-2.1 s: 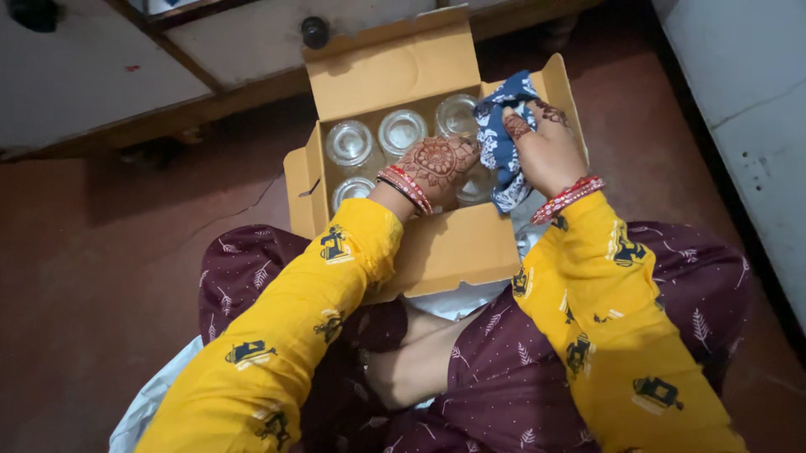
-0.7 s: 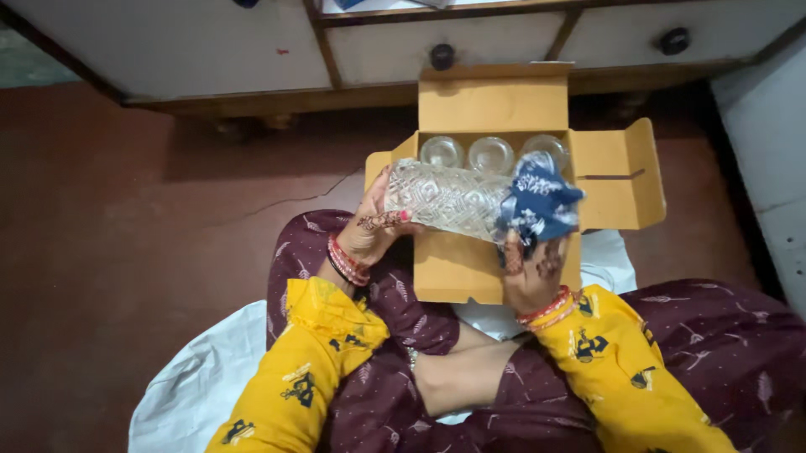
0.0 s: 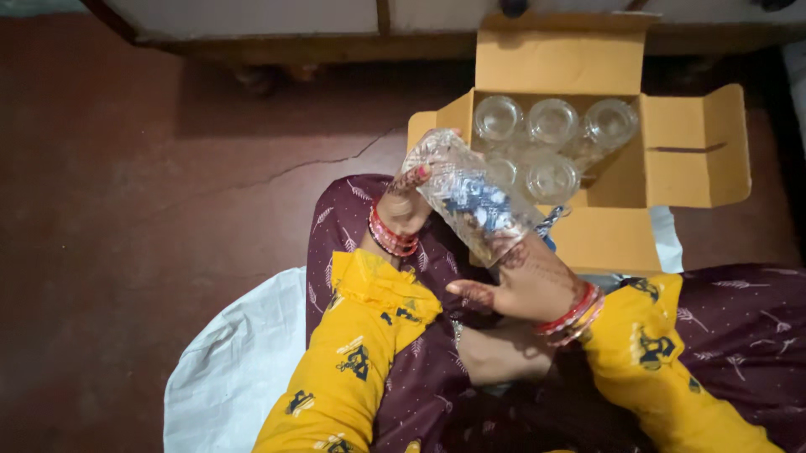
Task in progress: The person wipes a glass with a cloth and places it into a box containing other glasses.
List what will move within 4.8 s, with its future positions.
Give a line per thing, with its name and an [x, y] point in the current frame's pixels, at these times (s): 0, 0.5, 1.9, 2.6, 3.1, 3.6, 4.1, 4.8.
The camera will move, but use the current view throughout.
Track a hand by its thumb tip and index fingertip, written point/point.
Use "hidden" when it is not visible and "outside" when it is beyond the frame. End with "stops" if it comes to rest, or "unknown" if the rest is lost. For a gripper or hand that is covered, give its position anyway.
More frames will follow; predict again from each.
blue and white patterned cloth: [481, 204] [478, 182] [455, 194] [456, 197] [465, 184] [463, 194] [519, 227] [615, 201]
clear patterned drinking glass: [469, 196] [442, 163] [455, 191] [466, 204] [476, 196] [478, 204] [478, 195] [500, 201]
left hand: [427, 172]/[459, 135] [390, 149]/[417, 126] [410, 160]/[439, 130] [422, 172]/[449, 144] [426, 165]/[454, 141] [437, 180]/[451, 147] [449, 190]/[447, 136] [471, 220]/[461, 156]
right hand: [449, 286]/[454, 205] [499, 242]/[527, 191] [441, 245]/[462, 203] [457, 259]/[458, 219] [466, 246]/[479, 215] [473, 250]/[466, 240] [515, 236]/[528, 218] [604, 190]/[655, 176]

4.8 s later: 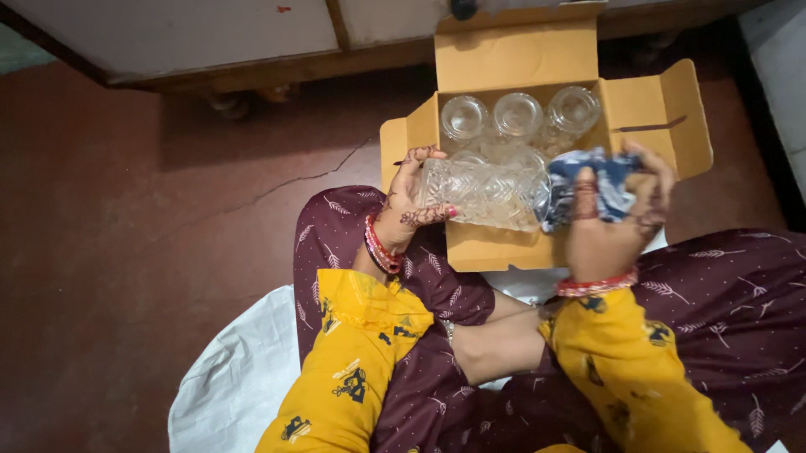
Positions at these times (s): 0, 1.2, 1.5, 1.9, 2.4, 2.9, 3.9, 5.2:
blue and white patterned cloth: [592, 184] [513, 174] [471, 157] [487, 176] [516, 169] [474, 154] [517, 162] [499, 174]
clear patterned drinking glass: [482, 194] [479, 193] [498, 191] [471, 191] [470, 188] [476, 194] [486, 192] [465, 189]
right hand: [580, 174]/[627, 155] [505, 175]/[513, 164] [400, 193]/[409, 161] [482, 184]/[493, 165] [482, 227]/[491, 178] [483, 145]/[500, 154] [527, 158]/[531, 155] [461, 223]/[484, 177]

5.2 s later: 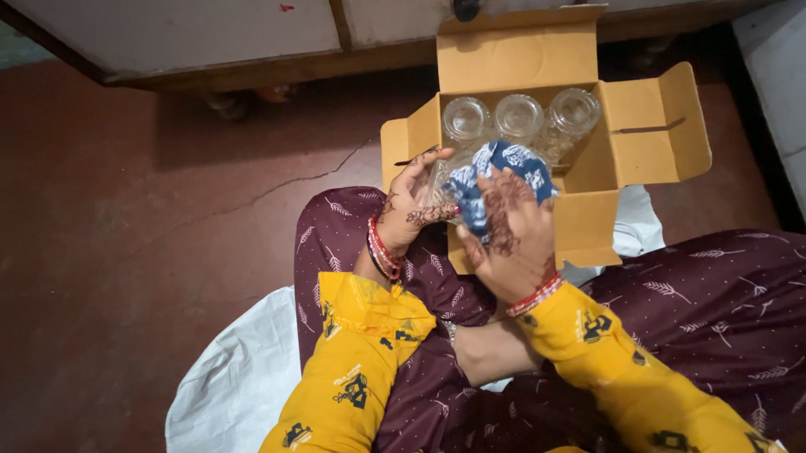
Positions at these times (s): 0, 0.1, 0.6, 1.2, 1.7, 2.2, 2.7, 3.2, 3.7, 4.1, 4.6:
blue and white patterned cloth: [497, 176] [497, 178] [504, 215] [486, 206] [449, 217] [407, 162] [429, 158] [456, 225] [446, 225] [422, 193] [458, 178]
clear patterned drinking glass: [463, 191] [462, 191] [476, 239] [449, 214] [417, 187] [422, 221] [431, 225] [414, 202] [427, 203] [419, 218] [433, 223]
left hand: [459, 212]/[450, 151] [456, 213]/[449, 154] [435, 227]/[454, 166] [418, 195]/[438, 158] [375, 160]/[425, 148] [386, 166]/[422, 154] [387, 162]/[428, 152] [362, 161]/[404, 146] [386, 162]/[431, 153] [384, 162]/[435, 161] [393, 164]/[432, 158]
right hand: [460, 225]/[482, 179] [455, 224]/[481, 177] [514, 200]/[479, 201] [482, 212]/[487, 188] [421, 272]/[411, 209] [388, 175]/[409, 133] [428, 165]/[440, 124] [456, 228]/[455, 207] [443, 239]/[453, 197] [421, 210]/[437, 153] [458, 186]/[455, 178]

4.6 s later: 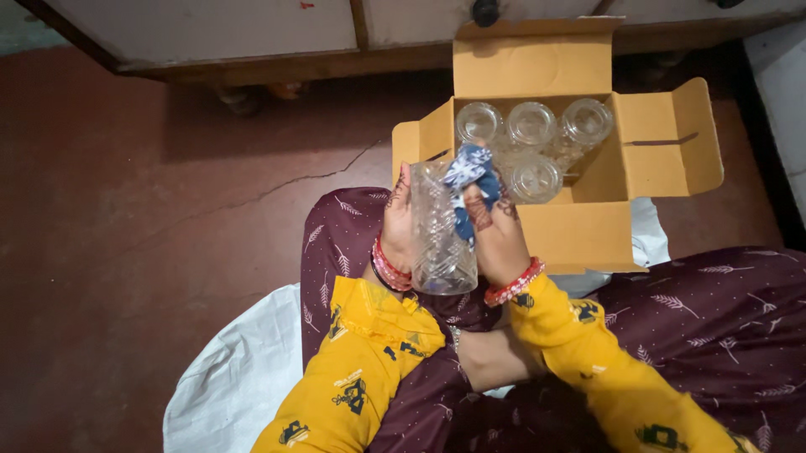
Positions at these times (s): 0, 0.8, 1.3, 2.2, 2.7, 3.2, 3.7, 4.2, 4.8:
blue and white patterned cloth: [470, 182] [448, 234] [473, 199] [474, 189] [475, 176] [455, 176] [475, 183] [600, 172] [722, 160]
clear patterned drinking glass: [442, 226] [415, 195] [436, 211] [447, 234] [462, 245] [452, 243] [458, 260] [469, 229] [667, 130]
left hand: [404, 165]/[445, 161] [370, 161]/[426, 139] [397, 160]/[455, 149] [439, 211]/[466, 181] [470, 246]/[489, 203] [448, 224]/[463, 184] [452, 253]/[469, 228] [471, 229]/[482, 192] [699, 146]/[662, 72]
right hand: [470, 190]/[467, 182] [450, 247]/[458, 196] [472, 201]/[457, 212] [470, 194]/[496, 158] [465, 196]/[457, 171] [449, 189]/[446, 165] [475, 180]/[447, 181] [622, 154]/[583, 149] [745, 145]/[725, 141]

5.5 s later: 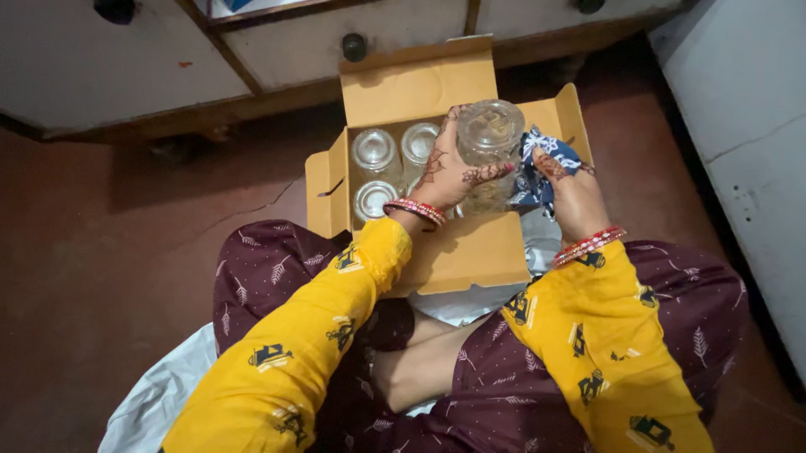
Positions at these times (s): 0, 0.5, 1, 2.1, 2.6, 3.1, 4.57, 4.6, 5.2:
blue and white patterned cloth: [539, 166] [536, 167] [531, 165] [526, 163] [569, 153] [536, 162] [519, 168] stops
clear patterned drinking glass: [487, 154] [491, 176] [489, 181] [494, 192] [492, 197] [486, 201] stops
left hand: [511, 170]/[482, 109] [501, 198]/[483, 133] [494, 199]/[477, 138] [485, 201]/[493, 161] [483, 207]/[480, 172] [467, 163]/[460, 136] [491, 154]/[465, 108] [491, 155]/[464, 109] [488, 142]/[442, 93]
right hand: [542, 153]/[531, 149] [530, 157]/[525, 157] [527, 157]/[524, 156] [519, 157]/[521, 156] [572, 137]/[564, 132] [534, 159]/[555, 143] [524, 156]/[542, 143] [524, 155]/[542, 143] [533, 159]/[550, 149]

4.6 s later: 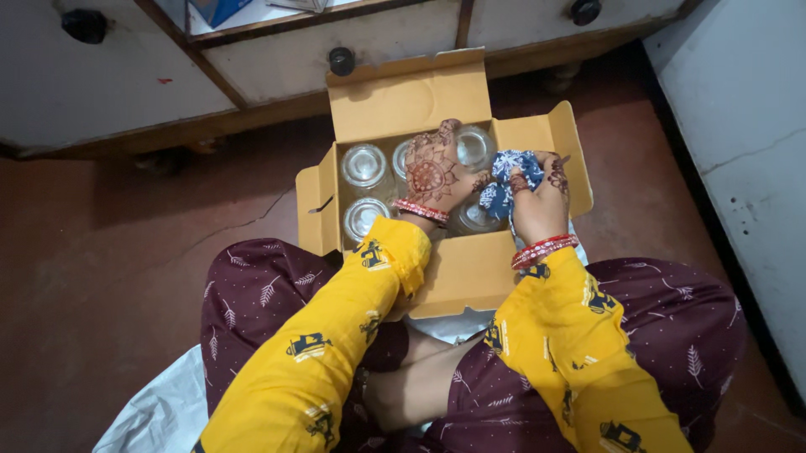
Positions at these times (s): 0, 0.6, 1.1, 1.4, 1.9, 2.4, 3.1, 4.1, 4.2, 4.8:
blue and white patterned cloth: [511, 180] [517, 181] [520, 192] [471, 219] [376, 250] [325, 289] [408, 273] [325, 256] [329, 257] [323, 269]
clear patterned drinking glass: [470, 148] [457, 150] [394, 186] [354, 233] [285, 254] [292, 273] [317, 299] [291, 274] stops
left hand: [483, 167]/[455, 121] [477, 157]/[430, 108] [349, 172]/[342, 152] [316, 218]/[318, 194] [256, 240]/[281, 214] [267, 237]/[289, 212] [314, 286]/[317, 260] [308, 263]/[304, 245] [302, 264]/[301, 245] [292, 263]/[299, 244]
right hand: [516, 168]/[534, 155] [525, 171]/[543, 160] [545, 179]/[540, 172] [504, 217]/[491, 200] [350, 286]/[382, 264] [309, 326]/[314, 294] [431, 246]/[425, 261] [304, 280]/[305, 246] [300, 275]/[293, 245] [336, 241]/[337, 228]

